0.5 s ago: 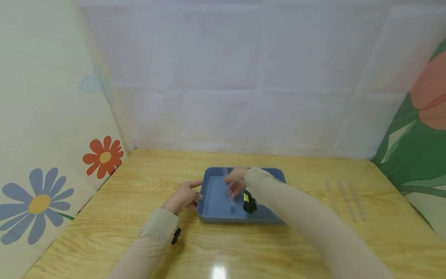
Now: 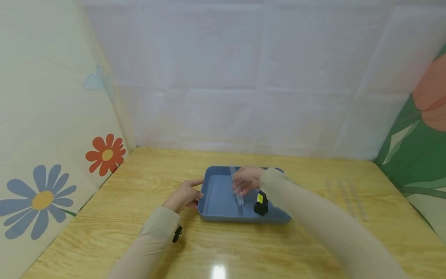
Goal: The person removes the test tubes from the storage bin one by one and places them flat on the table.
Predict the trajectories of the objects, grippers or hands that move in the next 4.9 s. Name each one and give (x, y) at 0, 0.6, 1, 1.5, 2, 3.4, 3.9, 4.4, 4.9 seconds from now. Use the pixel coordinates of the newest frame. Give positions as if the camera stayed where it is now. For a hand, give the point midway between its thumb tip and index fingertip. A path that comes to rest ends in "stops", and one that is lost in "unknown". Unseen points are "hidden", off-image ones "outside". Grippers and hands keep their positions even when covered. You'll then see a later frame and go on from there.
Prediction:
clear test tube: (236, 186) (247, 185) (252, 186) (259, 186) (266, 188) (279, 191) (286, 192) (294, 194) (303, 195)
right hand: (226, 180) (236, 175) (241, 177) (248, 179) (255, 180) (268, 182) (275, 184) (282, 186) (290, 188)

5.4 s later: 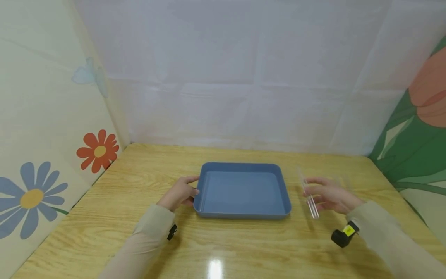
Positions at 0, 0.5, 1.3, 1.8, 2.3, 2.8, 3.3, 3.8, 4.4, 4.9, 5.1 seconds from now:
clear test tube: (308, 193) (315, 194) (321, 195) (321, 195) (321, 196) (320, 196) (319, 196) (318, 197) (318, 198) (322, 199) (322, 199)
right hand: (297, 186) (303, 187) (312, 188) (313, 189) (313, 189) (312, 189) (311, 191) (308, 198) (309, 197) (311, 194) (312, 191)

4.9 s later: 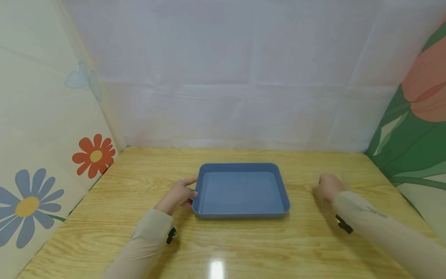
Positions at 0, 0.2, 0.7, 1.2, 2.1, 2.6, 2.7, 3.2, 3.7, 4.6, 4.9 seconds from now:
right hand: (309, 192) (310, 189) (310, 185) (304, 178) (286, 173) (279, 172) (278, 172) (269, 171) (263, 172) (253, 173) (248, 173)

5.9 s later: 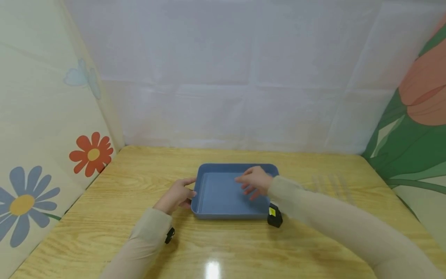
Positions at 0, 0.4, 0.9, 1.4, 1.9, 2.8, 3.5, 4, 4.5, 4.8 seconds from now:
clear test tube: (202, 193) (202, 193) (202, 193) (202, 193) (202, 193) (202, 193) (202, 193) (202, 193) (208, 194) (215, 191)
right hand: (230, 179) (220, 180) (209, 184) (202, 186) (200, 186) (196, 183) (194, 188) (195, 189) (199, 189) (202, 185)

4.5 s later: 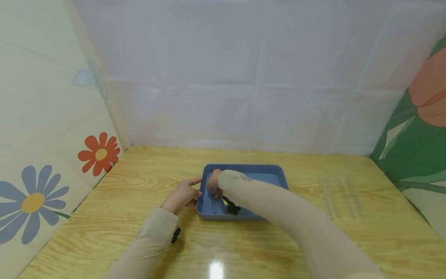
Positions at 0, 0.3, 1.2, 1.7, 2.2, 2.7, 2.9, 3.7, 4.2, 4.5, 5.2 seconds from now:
clear test tube: (213, 195) (220, 192) (235, 186) (248, 184) (257, 183) (260, 183) (263, 184) (279, 188) (287, 189) (292, 189) (303, 189)
right hand: (204, 190) (207, 186) (223, 177) (236, 175) (245, 175) (250, 174) (252, 174) (268, 177) (277, 179) (281, 179) (293, 179)

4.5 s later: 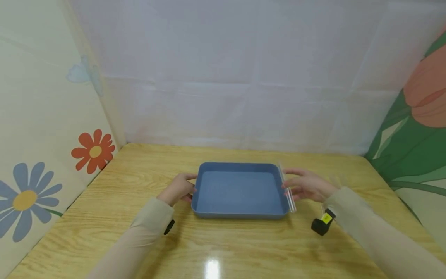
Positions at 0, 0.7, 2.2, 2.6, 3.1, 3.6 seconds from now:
clear test tube: (286, 188) (297, 188) (310, 194) (311, 195) stops
right hand: (276, 178) (287, 178) (303, 187) (304, 189) stops

